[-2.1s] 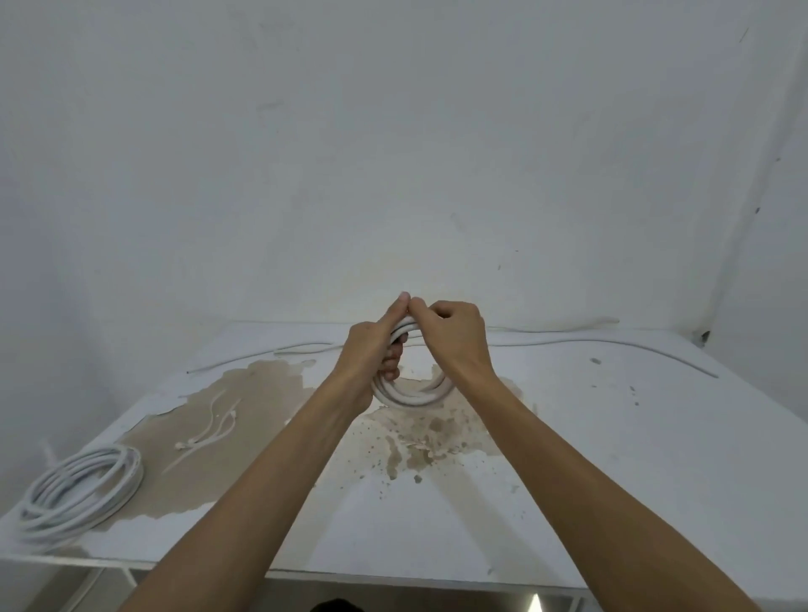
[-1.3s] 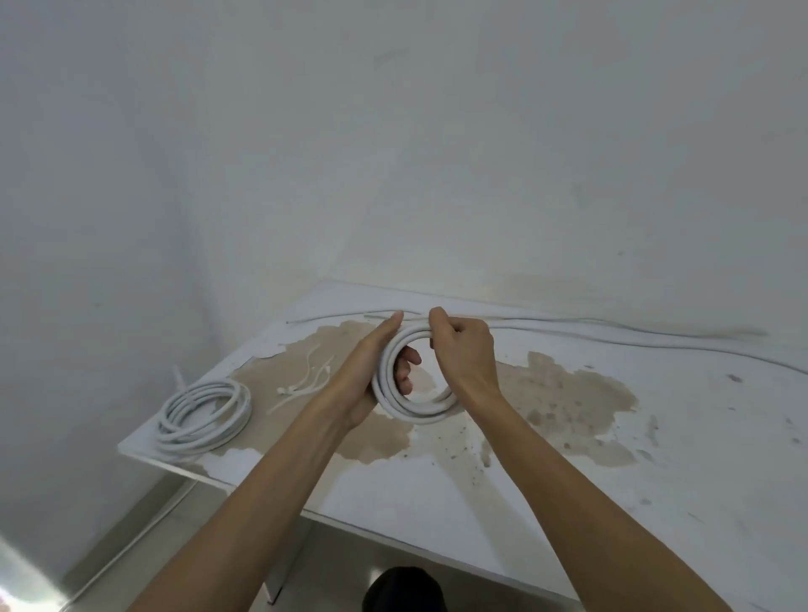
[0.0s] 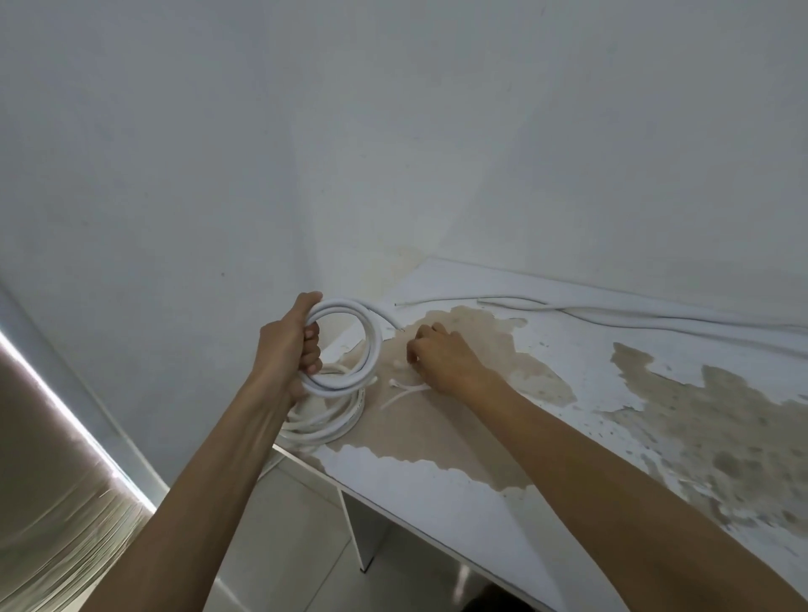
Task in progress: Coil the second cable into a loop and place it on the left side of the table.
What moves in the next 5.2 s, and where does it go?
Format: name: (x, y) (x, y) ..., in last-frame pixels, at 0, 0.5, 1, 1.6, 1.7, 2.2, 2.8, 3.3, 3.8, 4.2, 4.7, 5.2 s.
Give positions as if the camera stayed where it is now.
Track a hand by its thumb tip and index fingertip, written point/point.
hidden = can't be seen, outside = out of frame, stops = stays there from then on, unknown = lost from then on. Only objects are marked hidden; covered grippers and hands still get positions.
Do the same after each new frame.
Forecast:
thick white coiled cable: (341, 347) (424, 350) (555, 380) (609, 380) (618, 382) (626, 425) (636, 449) (638, 442) (647, 454) (640, 451) (615, 465) (629, 455)
white zip tie: (417, 348) (469, 301) (524, 322) (609, 354) (605, 348) (603, 354) (647, 355) (610, 354) (623, 377) (633, 388) (631, 394) (643, 368)
left hand: (322, 297)/(301, 333) (393, 293)/(374, 335) (490, 292)/(477, 350) (529, 293)/(525, 342) (528, 286)/(531, 343) (560, 328)/(575, 371) (568, 338)/(601, 360) (577, 339)/(613, 355) (598, 358)/(626, 381) (587, 369)/(611, 398) (551, 371)/(555, 414) (566, 350)/(568, 393)
right hand: (416, 354)/(412, 356) (468, 274)/(457, 298) (544, 317)/(571, 354) (596, 355)/(606, 350) (596, 340)/(610, 346) (579, 363)/(613, 351) (624, 328)/(602, 327) (610, 345)/(580, 323) (609, 356)/(585, 327) (621, 361)/(612, 362) (626, 354)/(621, 361) (650, 313)/(647, 321)

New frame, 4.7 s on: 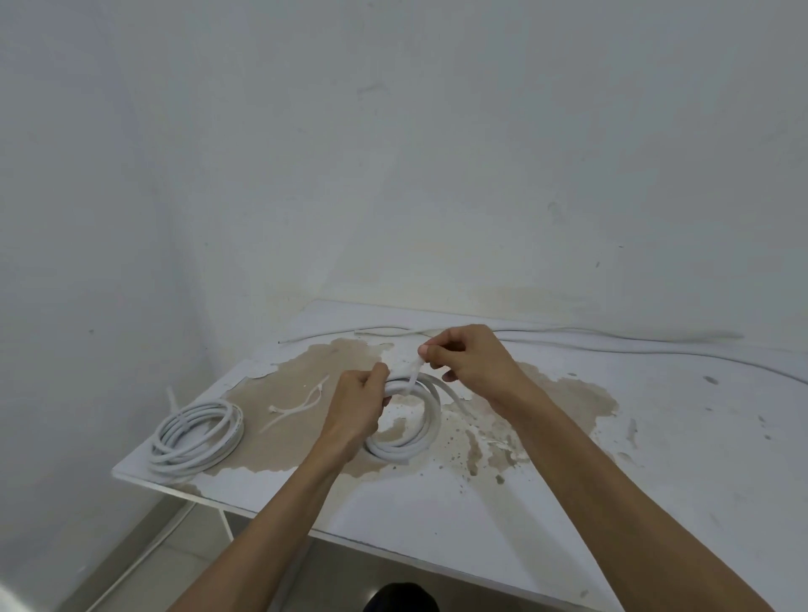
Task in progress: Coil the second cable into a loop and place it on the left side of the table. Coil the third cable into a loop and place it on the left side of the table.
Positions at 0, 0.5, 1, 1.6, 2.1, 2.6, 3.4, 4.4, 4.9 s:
thick white coiled cable: (403, 418) (407, 407) (396, 405) (402, 410) (391, 413) (328, 385) (261, 376) stops
white zip tie: (415, 371) (424, 353) (410, 355) (414, 362) (407, 360) (319, 328) hidden hidden hidden
left hand: (381, 369)/(383, 399) (388, 352)/(389, 382) (376, 354)/(375, 384) (401, 356)/(379, 390) (390, 359)/(373, 389) (309, 344)/(304, 373) (239, 353)/(234, 371) (404, 343)/(402, 348) (472, 350)/(468, 335)
right hand: (421, 348)/(421, 354) (435, 320)/(435, 325) (420, 331)/(419, 338) (428, 336)/(425, 344) (418, 329)/(416, 335) (357, 364)/(373, 358) (281, 364)/(295, 367) (438, 349)/(443, 359) (535, 379)/(542, 377)

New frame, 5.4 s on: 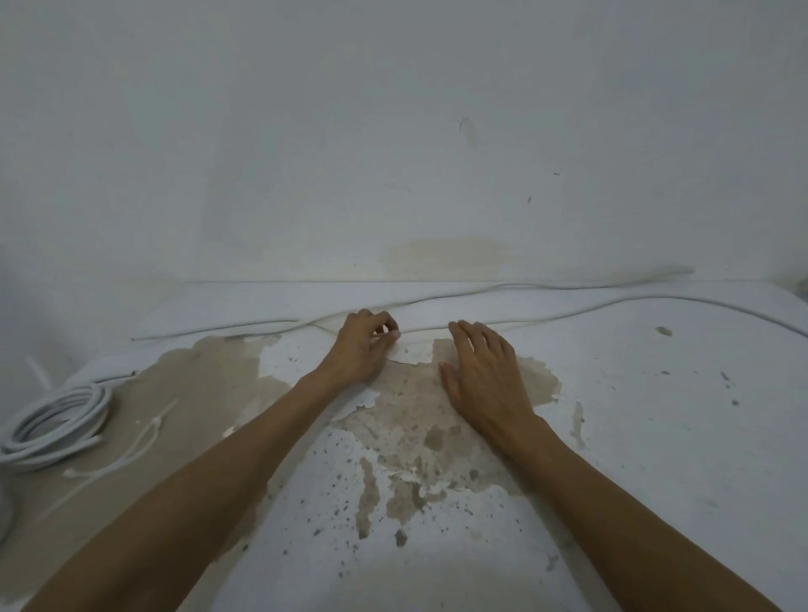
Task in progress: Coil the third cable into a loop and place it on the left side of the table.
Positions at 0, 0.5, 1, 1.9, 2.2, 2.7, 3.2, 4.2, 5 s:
thin off-white cable: (442, 328) (388, 349) (377, 318) (372, 281) (343, 268) hidden outside (339, 339) (264, 305)
left hand: (394, 331)/(394, 336) (302, 336)/(293, 320) (267, 310)/(282, 303) (302, 291)/(299, 298) (329, 285)/(293, 320) (219, 171)/(186, 238) (266, 345)/(257, 380) (372, 344)/(384, 357) (325, 306)/(337, 305)
right hand: (443, 363)/(454, 325) (360, 350)/(364, 352) (355, 315)/(358, 323) (394, 265)/(396, 280) (410, 231)/(404, 255) (401, 213)/(393, 257) (353, 493)/(365, 465) (381, 336)/(381, 357) (352, 298)/(335, 298)

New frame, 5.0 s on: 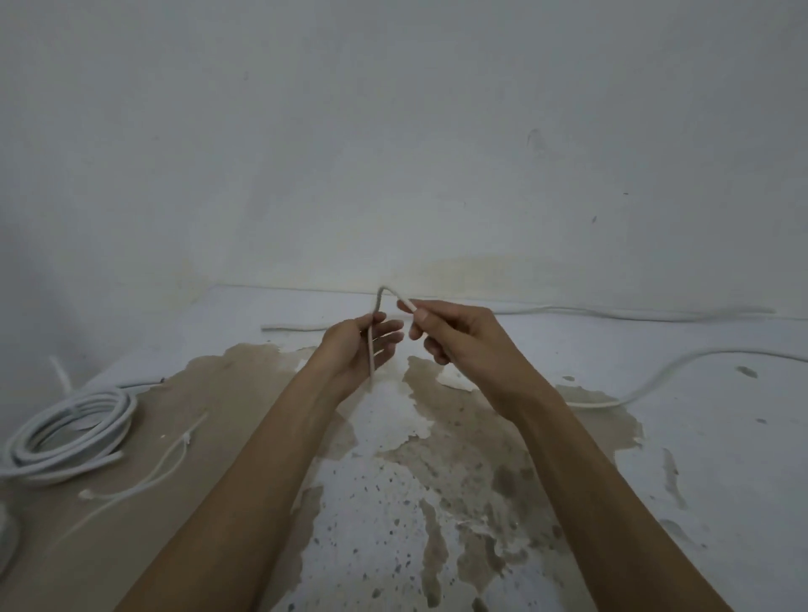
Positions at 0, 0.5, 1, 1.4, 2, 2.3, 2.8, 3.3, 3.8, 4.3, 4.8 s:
thin off-white cable: (412, 315) (371, 360) (381, 340) (420, 351) (427, 337) (417, 325) (429, 343) (422, 327) (440, 355) (431, 340) (424, 338)
left hand: (374, 318)/(389, 318) (337, 287)/(355, 266) (350, 270)/(350, 287) (412, 303)/(402, 323) (424, 302)/(452, 316) (402, 298)/(433, 295) (426, 288)/(410, 287) (398, 273)/(417, 305) (417, 293)/(429, 334) (424, 275)/(407, 320) (417, 277)/(396, 309)
right hand: (421, 311)/(400, 310) (404, 393)/(393, 397) (454, 362)/(469, 374) (471, 342)/(449, 348) (441, 308)/(431, 303) (413, 321)/(401, 315) (445, 299)/(431, 337) (437, 300)/(431, 327) (441, 316)/(437, 344) (442, 299)/(433, 324) (432, 299)/(432, 330)

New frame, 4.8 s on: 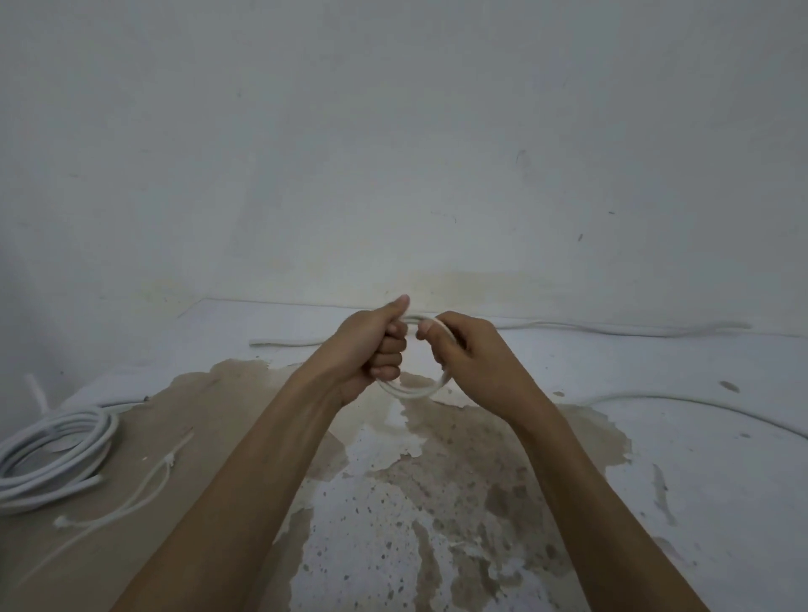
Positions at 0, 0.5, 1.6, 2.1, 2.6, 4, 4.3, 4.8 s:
thin off-white cable: (415, 357) (370, 307) (433, 345) (401, 333) (397, 311) (441, 339) (463, 350) (441, 380)
left hand: (409, 295)/(388, 328) (348, 269)/(371, 296) (418, 301)/(422, 329) (379, 288)/(357, 324) (366, 280)/(385, 295) (413, 296)/(422, 333) (425, 308)/(450, 355) (430, 334)/(423, 367)
right hand: (424, 318)/(424, 349) (402, 368)/(414, 395) (438, 291)/(436, 330) (427, 308)/(420, 327) (432, 365)/(447, 383) (478, 293)/(437, 315) (492, 323)/(465, 335) (457, 339)/(454, 355)

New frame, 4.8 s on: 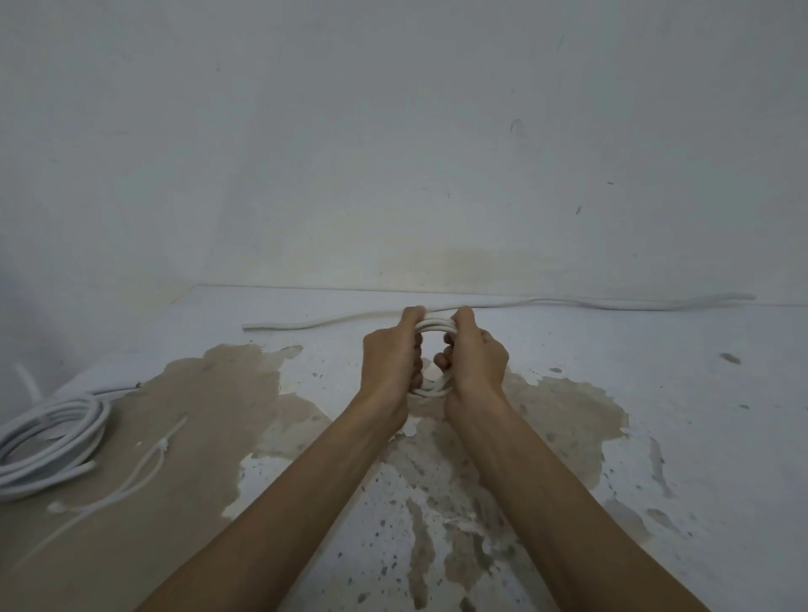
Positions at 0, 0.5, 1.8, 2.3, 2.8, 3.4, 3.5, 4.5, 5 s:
thin off-white cable: (434, 357) (425, 357) (254, 429) (263, 424) (353, 384) (396, 367) (401, 369) (387, 373) (384, 377)
white zip tie: (133, 490) (133, 490) (133, 490) (177, 430) (304, 355) (353, 318) (342, 309) (360, 318) (356, 328)
left hand: (422, 311)/(414, 344) (399, 323)/(420, 350) (183, 371)/(222, 395) (131, 438)/(139, 449) (316, 342)/(320, 351) (348, 288)/(354, 288) (338, 278)/(344, 279) (355, 327)/(364, 337) (353, 333)/(364, 343)
right hand: (450, 316)/(447, 333) (449, 316)/(436, 344) (289, 373)/(288, 407) (296, 375)/(298, 401) (389, 315)/(381, 369) (439, 313)/(411, 361) (443, 315)/(418, 358) (415, 336)/(400, 370) (402, 344)/(368, 367)

